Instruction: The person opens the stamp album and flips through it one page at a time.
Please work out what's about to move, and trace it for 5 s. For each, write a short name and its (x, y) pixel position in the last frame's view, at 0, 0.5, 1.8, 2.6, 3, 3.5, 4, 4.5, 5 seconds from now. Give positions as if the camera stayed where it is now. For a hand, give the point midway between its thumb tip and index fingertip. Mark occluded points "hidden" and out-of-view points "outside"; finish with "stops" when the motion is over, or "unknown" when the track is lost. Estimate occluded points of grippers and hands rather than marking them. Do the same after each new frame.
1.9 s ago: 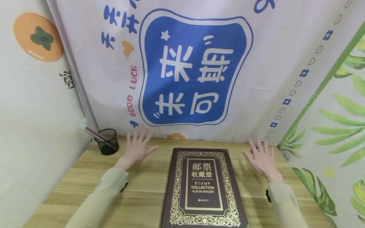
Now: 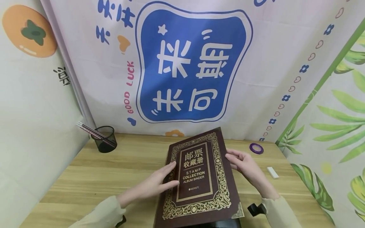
brown stamp album with gold-patterned cover: (196, 174) (186, 172) (148, 175) (120, 178) (123, 183) (127, 187) (130, 191) stops
left hand: (173, 170) (182, 157) (142, 139) (93, 152) (89, 166) (92, 182) unknown
right hand: (219, 152) (204, 140) (211, 166) (221, 183) (225, 182) stops

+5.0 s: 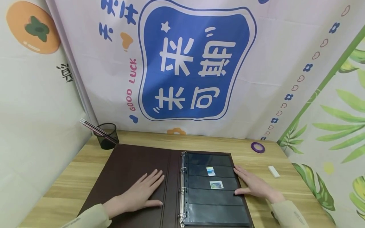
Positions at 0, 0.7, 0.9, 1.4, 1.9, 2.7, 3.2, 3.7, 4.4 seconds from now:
left hand: (159, 188) (166, 196) stops
right hand: (229, 179) (220, 160) stops

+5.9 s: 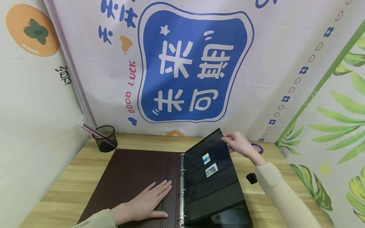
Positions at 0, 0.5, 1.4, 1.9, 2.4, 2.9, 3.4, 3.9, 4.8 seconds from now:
black album page with two blue-and-white stamps: (210, 179) (208, 175) (199, 171) (197, 175) (191, 177) (180, 173) (168, 172) (163, 173) (150, 182)
left hand: (166, 199) (166, 199) (166, 199) (166, 197) (172, 157) (173, 145) (161, 146) (154, 149) (132, 159)
right hand: (218, 141) (213, 134) (201, 129) (186, 142) (179, 150) (176, 153) (207, 160) (217, 170) unknown

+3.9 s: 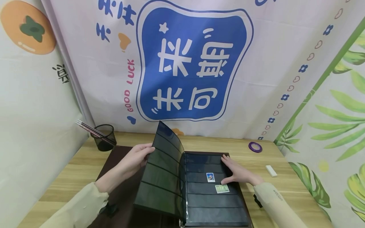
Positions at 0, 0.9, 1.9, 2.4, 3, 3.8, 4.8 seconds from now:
black album page with two blue-and-white stamps: (162, 172) (153, 181) (154, 190) (151, 191) stops
black album page with blue and green stamps: (212, 189) (212, 189) (212, 189) (212, 189) (213, 189) (213, 188) (214, 180)
left hand: (153, 148) (131, 158) (129, 174) (140, 175) unknown

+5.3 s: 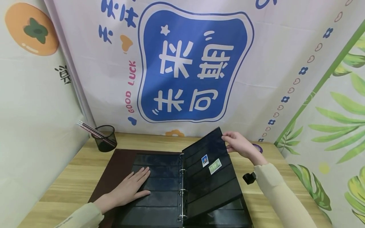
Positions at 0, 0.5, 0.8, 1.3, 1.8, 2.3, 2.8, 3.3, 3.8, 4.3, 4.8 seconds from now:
black album page with blue and green stamps: (210, 175) (203, 172) (199, 174) (194, 175) (191, 176) (185, 176) (179, 172) (167, 172) (160, 174) (153, 177) (149, 186)
right hand: (217, 136) (207, 134) (200, 136) (188, 152) (186, 153) (180, 154) (185, 155) (211, 162) (216, 170) stops

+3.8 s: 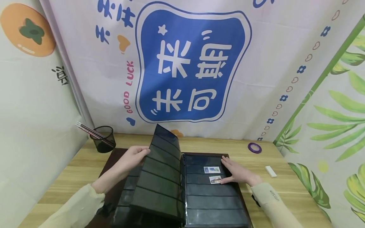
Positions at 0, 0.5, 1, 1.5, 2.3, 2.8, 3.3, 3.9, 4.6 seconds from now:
black album page with blue and green stamps: (159, 174) (152, 177) (148, 186) (149, 189) stops
left hand: (148, 152) (136, 154) (123, 167) (125, 173) (133, 174) (141, 181) stops
right hand: (216, 170) (216, 170) (215, 170) (216, 170) (218, 168) (217, 168) (217, 168) (218, 169) (223, 165)

